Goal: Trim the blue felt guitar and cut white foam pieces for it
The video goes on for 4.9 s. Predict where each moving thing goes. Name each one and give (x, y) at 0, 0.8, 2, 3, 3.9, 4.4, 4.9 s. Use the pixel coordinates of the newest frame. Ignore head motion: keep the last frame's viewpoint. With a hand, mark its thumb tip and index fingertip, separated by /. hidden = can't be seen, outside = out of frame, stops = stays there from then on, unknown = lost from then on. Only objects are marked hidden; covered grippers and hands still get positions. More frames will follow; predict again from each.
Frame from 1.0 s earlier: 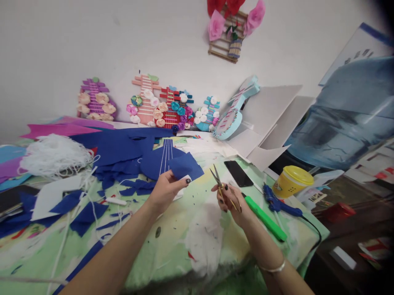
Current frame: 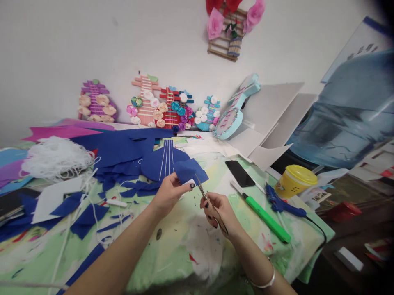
left hand: (197, 184)/(195, 175) (197, 185)/(196, 175) (197, 185)/(195, 175) (187, 173)/(187, 176) (188, 175)/(189, 178) (189, 174)/(191, 176) (191, 177)/(194, 179)

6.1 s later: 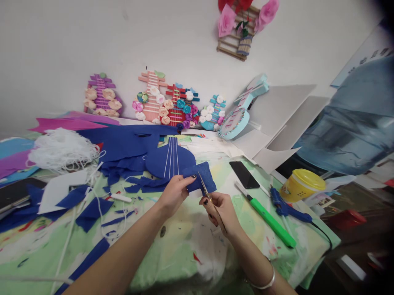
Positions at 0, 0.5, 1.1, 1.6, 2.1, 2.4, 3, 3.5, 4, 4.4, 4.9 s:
gold-handled scissors: (209, 200) (210, 200) (210, 200) (214, 199) (221, 207) (222, 206) (218, 208) (221, 205) stops
small blue felt piece with white foam tab: (196, 179) (196, 179) (196, 179) (197, 179) (194, 180) (197, 186) (201, 190) stops
left hand: (199, 176)/(201, 180) (199, 177)/(202, 179) (203, 180)/(208, 178) (200, 177)/(198, 179) (197, 177)/(195, 181) (199, 181)/(197, 184) (201, 181)/(201, 191) (206, 190)/(211, 187) stops
right hand: (201, 199)/(202, 204) (198, 200)/(203, 205) (198, 200)/(203, 206) (210, 195)/(205, 208) (218, 208)/(210, 217) (219, 206)/(211, 216) (213, 211)/(211, 218) (214, 206)/(212, 215) stops

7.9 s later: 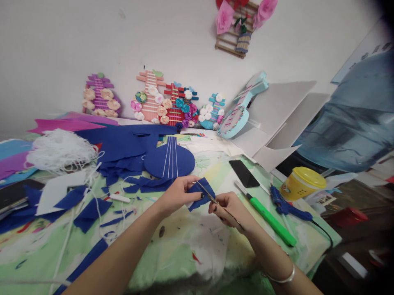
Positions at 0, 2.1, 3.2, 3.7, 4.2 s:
gold-handled scissors: (219, 204) (227, 199) stops
small blue felt piece with white foam tab: (199, 193) (194, 184) (197, 192) (197, 190) (197, 199)
left hand: (206, 196)/(210, 188) (197, 184)/(196, 177) (199, 195)/(196, 186) (198, 197)/(197, 186) (198, 203)/(199, 193)

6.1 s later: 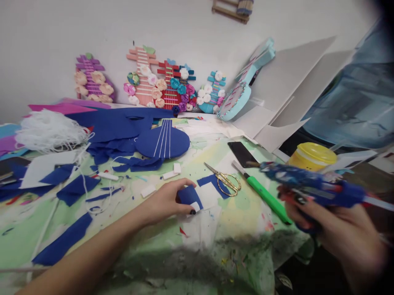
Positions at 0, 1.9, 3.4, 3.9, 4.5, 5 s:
blue hot glue gun: (311, 185) hidden (219, 187) (215, 189) (217, 190) (238, 195)
left hand: (194, 208)/(196, 189) (190, 247)/(196, 235) (187, 252)/(196, 244) (186, 253)/(197, 242) (193, 246)/(193, 239) (190, 247)/(192, 235)

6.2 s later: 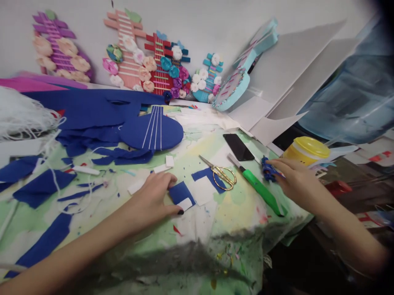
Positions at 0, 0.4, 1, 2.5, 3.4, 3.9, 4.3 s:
small blue felt piece with white foam tab: (182, 197) (181, 196) (183, 196) (175, 181) (181, 184) (189, 191) (189, 184)
left hand: (178, 204)/(176, 187) (179, 206)/(182, 188) (181, 205)/(182, 191) (173, 184)/(172, 192) (179, 192)/(181, 192) (177, 194)/(189, 193) (181, 191)/(181, 194)
right hand: (274, 175)/(264, 165) (189, 205)/(180, 175) (187, 206)/(186, 197) (185, 192)/(180, 184) (183, 193)/(181, 183) (194, 196)/(181, 191) (196, 191)/(190, 185)

